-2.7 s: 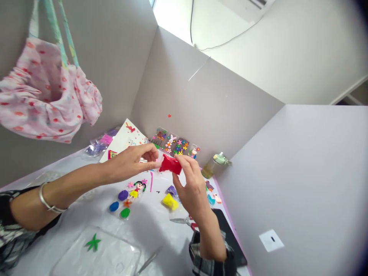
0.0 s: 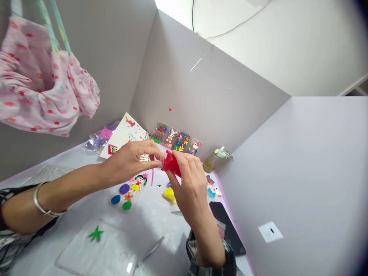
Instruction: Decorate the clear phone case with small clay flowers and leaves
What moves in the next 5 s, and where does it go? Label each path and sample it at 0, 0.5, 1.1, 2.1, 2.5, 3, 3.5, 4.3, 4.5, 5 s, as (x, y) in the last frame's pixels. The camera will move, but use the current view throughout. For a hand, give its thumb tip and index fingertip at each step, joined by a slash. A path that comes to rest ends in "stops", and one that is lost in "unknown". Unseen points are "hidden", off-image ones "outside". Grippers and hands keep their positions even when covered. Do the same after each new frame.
small bag of red clay: (171, 163) (174, 163) (181, 159) (178, 170) (172, 170) (192, 166) (186, 165) stops
left hand: (162, 162)/(161, 166) (160, 157)/(155, 161) (158, 154)/(164, 157) (168, 170)/(162, 176) (166, 168)/(164, 173) (160, 155)/(161, 156) unknown
right hand: (170, 164)/(169, 151) (170, 164)/(171, 151) (176, 162)/(179, 148) (173, 166)/(174, 168) (177, 163)/(173, 169) (195, 155)/(192, 153) (115, 232)/(113, 224) (99, 238)/(94, 234) stops

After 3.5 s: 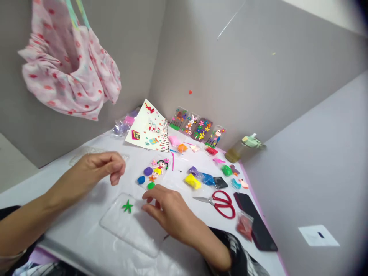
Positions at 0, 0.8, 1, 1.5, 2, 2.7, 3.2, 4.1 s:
green clay flower: (128, 206) (128, 206) (128, 206) (128, 206) (128, 206) (128, 206) (128, 206) (122, 211)
right hand: (142, 208)/(140, 201) (130, 210)/(125, 206) (129, 209)/(127, 207) (130, 209)/(127, 207) (129, 208)/(127, 207) (131, 206)/(126, 207) (131, 206)/(127, 207) (136, 200)/(133, 203)

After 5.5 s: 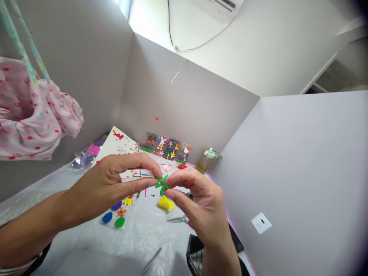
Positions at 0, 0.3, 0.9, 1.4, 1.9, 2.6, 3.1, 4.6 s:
green clay flower: (163, 183) (163, 182) (165, 180) (167, 177) (165, 179) (163, 175) stops
tiny red clay dot: (163, 183) (163, 182) (165, 181) (167, 176) (166, 179) (163, 176) (163, 175) hidden
left hand: (157, 178)/(160, 180) (159, 177)/(162, 182) (162, 180)/(166, 173) (162, 179)/(164, 168) (160, 177)/(162, 179) (160, 174)/(161, 181) (159, 177)/(161, 180) (160, 173)/(157, 177)
right hand: (162, 188)/(165, 186) (166, 183)/(164, 182) (167, 181)/(165, 181) (169, 178)/(167, 177) (166, 180)/(165, 179) (162, 180)/(175, 178) (163, 178)/(168, 177) (162, 177)/(165, 177)

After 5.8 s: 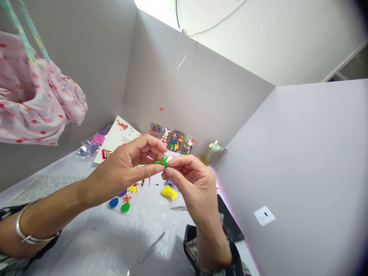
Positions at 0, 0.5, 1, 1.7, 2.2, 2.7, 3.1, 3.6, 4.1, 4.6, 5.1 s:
green clay flower: (164, 163) (164, 164) (165, 164) (164, 165) (163, 164) (165, 165) (164, 166) (163, 165) (163, 165) (159, 164) (154, 165)
left hand: (167, 164)/(164, 156) (164, 166)/(166, 160) (167, 167)/(165, 163) (167, 170)/(166, 163) (166, 168)/(166, 156) (167, 164)/(163, 164) (166, 162)/(163, 165) (165, 165)/(159, 166) (165, 167)/(161, 166) (164, 166)/(157, 168) (162, 170)/(156, 173)
right hand: (160, 168)/(168, 167) (165, 169)/(166, 166) (168, 167)/(165, 170) (168, 167)/(165, 169) (166, 168)/(163, 170) (166, 168)/(164, 170) (167, 167)/(165, 168) (168, 169)/(164, 169) (169, 168)/(165, 174) (164, 168)/(161, 172) (164, 170)/(159, 177)

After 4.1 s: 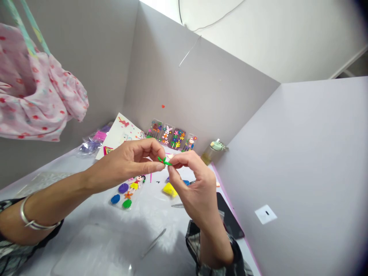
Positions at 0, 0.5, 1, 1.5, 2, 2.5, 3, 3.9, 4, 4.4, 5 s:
green clay flower: (164, 162) (161, 161) (155, 162) (162, 164) (163, 168) (163, 169) (166, 168) (167, 163) stops
tiny green clay scrap: hidden hidden hidden (177, 174) (167, 188) (157, 203) stops
left hand: (167, 163)/(162, 163) (166, 163)/(159, 165) (164, 167)/(158, 170) (166, 162)/(161, 168) (167, 165)/(162, 170) (168, 170)/(166, 170) (168, 163)/(166, 164) stops
right hand: (171, 165)/(167, 171) (166, 165)/(163, 168) (166, 167)/(161, 174) (171, 170)/(177, 177) (164, 170)/(168, 169) (163, 169)/(167, 171) (169, 167)/(171, 169) (171, 162)/(171, 162) (171, 162)/(170, 162) (173, 158)/(171, 157) (171, 159)/(167, 156)

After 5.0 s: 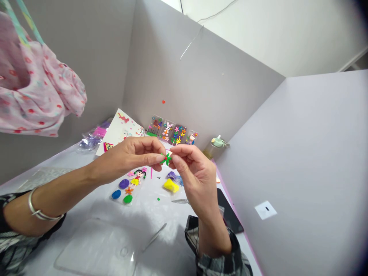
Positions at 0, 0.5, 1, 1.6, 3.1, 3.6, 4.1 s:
green clay flower: (167, 159) (168, 159) (167, 160) (167, 159) (166, 152) stops
tiny red clay dot: (167, 159) (168, 159) hidden hidden (166, 152) stops
left hand: (168, 156)/(165, 159) (168, 158)/(164, 161) (168, 157)/(164, 160) (167, 157)/(163, 161) (167, 153)/(163, 144) (165, 151)/(163, 144) (166, 153)/(166, 148)
right hand: (172, 155)/(168, 152) (171, 155)/(168, 151) (173, 153)/(167, 151) (169, 155)/(167, 150) (165, 156)/(168, 156) stops

